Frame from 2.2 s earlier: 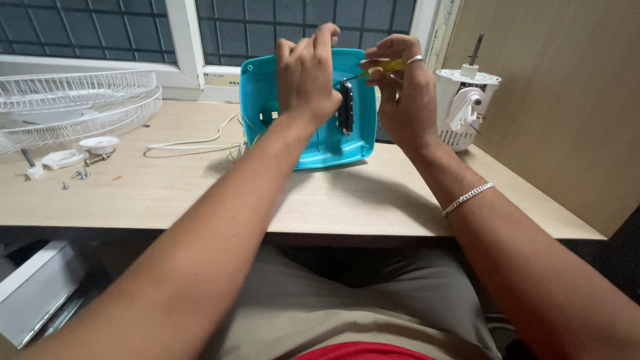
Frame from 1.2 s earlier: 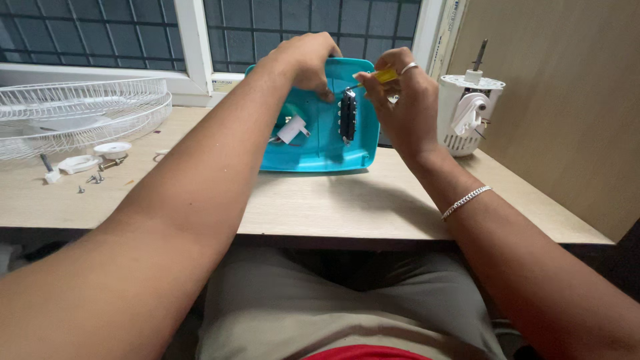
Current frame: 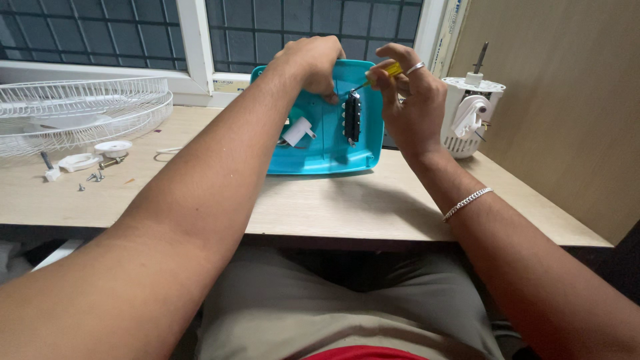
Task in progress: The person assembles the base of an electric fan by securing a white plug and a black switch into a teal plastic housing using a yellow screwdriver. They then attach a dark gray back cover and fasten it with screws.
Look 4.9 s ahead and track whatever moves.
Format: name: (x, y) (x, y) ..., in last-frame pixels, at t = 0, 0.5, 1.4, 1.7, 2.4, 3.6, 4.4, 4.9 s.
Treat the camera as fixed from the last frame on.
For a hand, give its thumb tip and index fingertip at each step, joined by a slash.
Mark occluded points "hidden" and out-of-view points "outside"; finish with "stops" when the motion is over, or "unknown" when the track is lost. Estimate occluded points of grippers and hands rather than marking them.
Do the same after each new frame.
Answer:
right hand: (374, 68)/(379, 53) (381, 70)/(382, 49) (372, 70)/(389, 37) (389, 64)/(392, 35) (382, 62)/(388, 32) (382, 64)/(383, 37) (380, 62)/(382, 51) (382, 65)/(394, 34)

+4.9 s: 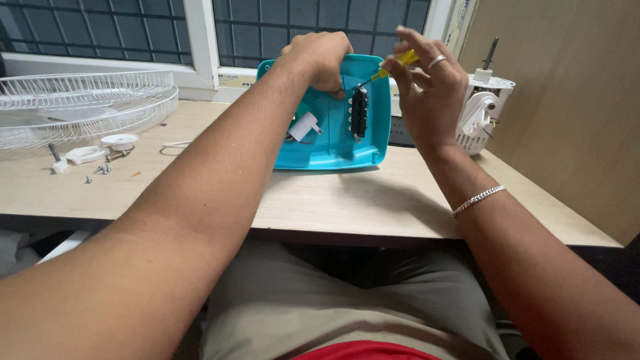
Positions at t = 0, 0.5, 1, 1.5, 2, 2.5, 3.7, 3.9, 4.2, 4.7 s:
yellow screwdriver: (388, 69) (383, 71) (382, 71) (387, 72) (420, 82) (418, 97) (422, 101) (405, 122) (398, 137) (410, 103)
left hand: (340, 100)/(344, 61) (340, 102)/(344, 61) (341, 101)/(344, 61) (335, 103)/(342, 62) (333, 100)/(341, 61) (333, 99)/(343, 57) (311, 120)/(293, 99) (311, 136)/(292, 117) (314, 148)/(293, 130) (319, 154)/(298, 141)
right hand: (389, 59)/(402, 28) (387, 53)/(386, 47) (367, 57)/(392, 56) (380, 61)/(406, 67) (443, 48)/(436, 67) (431, 53)/(422, 79) (405, 100)/(416, 108) (392, 133)/(401, 133) (384, 148)/(404, 141) (401, 105)/(404, 112)

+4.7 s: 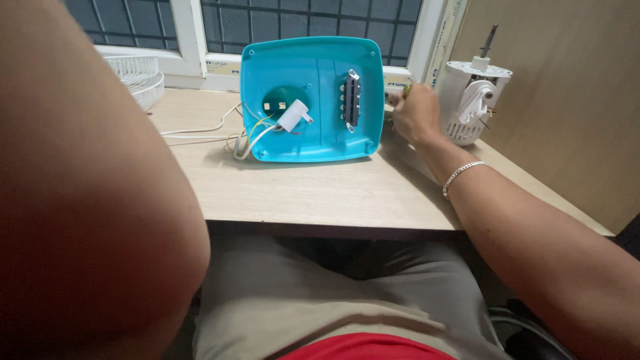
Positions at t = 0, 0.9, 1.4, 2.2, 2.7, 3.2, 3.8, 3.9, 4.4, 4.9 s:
yellow screwdriver: (407, 92) (468, 64) (427, 100) (416, 98) (420, 92) (424, 92) (412, 100) (412, 100) (408, 108) (402, 115)
dark gray vented cover: (393, 112) (390, 35) (414, 29) (320, 123) (336, 72) (349, 31) (329, 88) (332, 84) (327, 91) (322, 97)
right hand: (397, 94)/(401, 101) (461, 41)/(455, 59) (439, 47)/(427, 56) (451, 34)/(385, 71) (407, 63)/(406, 72) (413, 64)/(417, 76) (389, 79)/(391, 84) (391, 80)/(393, 86) (386, 89)/(390, 98) (380, 97)/(384, 104)

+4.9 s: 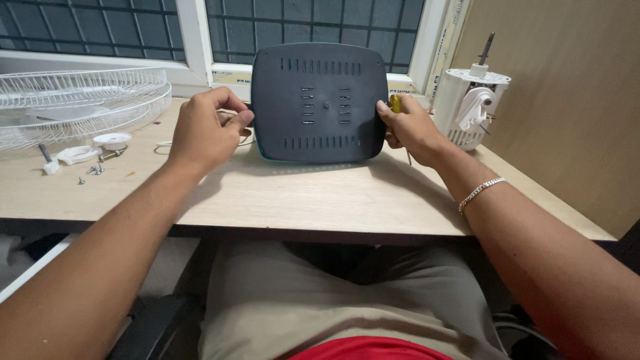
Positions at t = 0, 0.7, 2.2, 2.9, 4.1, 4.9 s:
dark gray vented cover: (320, 104) (320, 110) (329, 93) (323, 111) (318, 109) (312, 110)
left hand: (246, 113)/(245, 116) (268, 112)/(246, 97) (288, 141)/(259, 109) (282, 131)/(267, 115) (271, 118)/(262, 119) (268, 103)/(246, 97)
right hand: (379, 103)/(382, 109) (382, 103)/(383, 111) (387, 92)/(385, 100) (380, 105)/(383, 110) (378, 88)/(381, 114) (379, 85)/(368, 114)

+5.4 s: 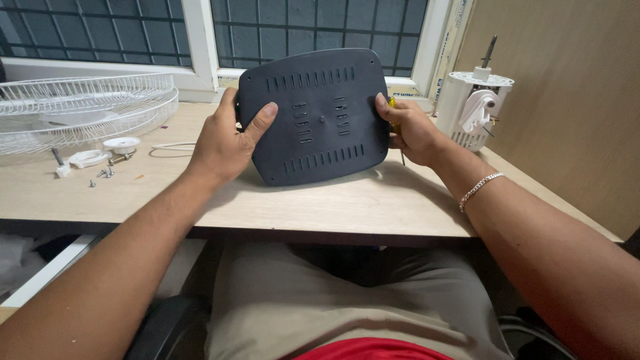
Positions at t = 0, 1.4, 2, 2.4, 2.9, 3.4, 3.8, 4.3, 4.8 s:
teal plastic fan base housing: (314, 116) (323, 118) (335, 112) (335, 111) stops
yellow screwdriver: (396, 125) (407, 107) (413, 136) (410, 139) (413, 125) hidden hidden hidden (286, 177)
dark gray vented cover: (315, 118) (325, 120) (337, 113) (337, 112) (345, 109) stops
left hand: (273, 108)/(255, 99) (307, 77)/(284, 85) (311, 115)/(272, 96) (305, 155)/(286, 144) (315, 142)/(286, 131) (260, 90)/(250, 110) (243, 138)/(232, 142) (109, 164)/(107, 148) (123, 178)/(94, 179)
right hand: (382, 94)/(369, 114) (387, 71)/(381, 96) (375, 140)/(393, 142) (378, 145)/(393, 144) (385, 118)/(405, 121) (337, 128)/(331, 121) (267, 185)/(262, 178) (218, 171)/(212, 167) (199, 198)/(194, 190)

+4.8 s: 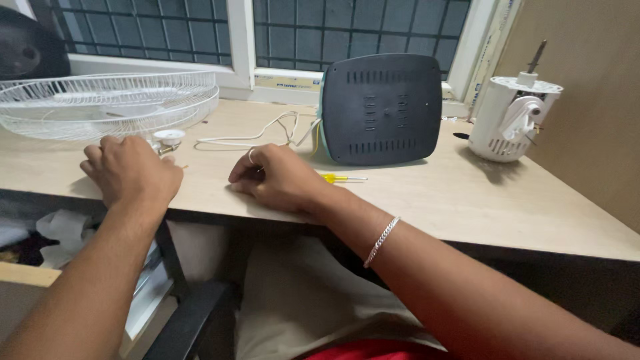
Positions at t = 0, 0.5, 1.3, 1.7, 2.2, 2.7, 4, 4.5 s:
yellow screwdriver: (334, 179) (334, 179) (334, 179) (334, 179) (334, 179) (334, 179) (321, 169) (363, 114)
small metal screw: hidden hidden (353, 98) (358, 74) (345, 70) stops
left hand: (168, 166)/(144, 165) (184, 149)/(175, 150) (346, 87)/(346, 105) (334, 83)/(337, 54) (347, 96)/(346, 62) (346, 99)/(346, 63) (344, 86)/(343, 61) (344, 77)/(334, 51)
right hand: (239, 188)/(235, 181) (248, 176)/(244, 169) (356, 102)/(353, 100) (359, 78)/(359, 73) (347, 74)/(349, 68) (344, 74)/(350, 67) (324, 177)/(311, 165) (363, 135)/(344, 99)

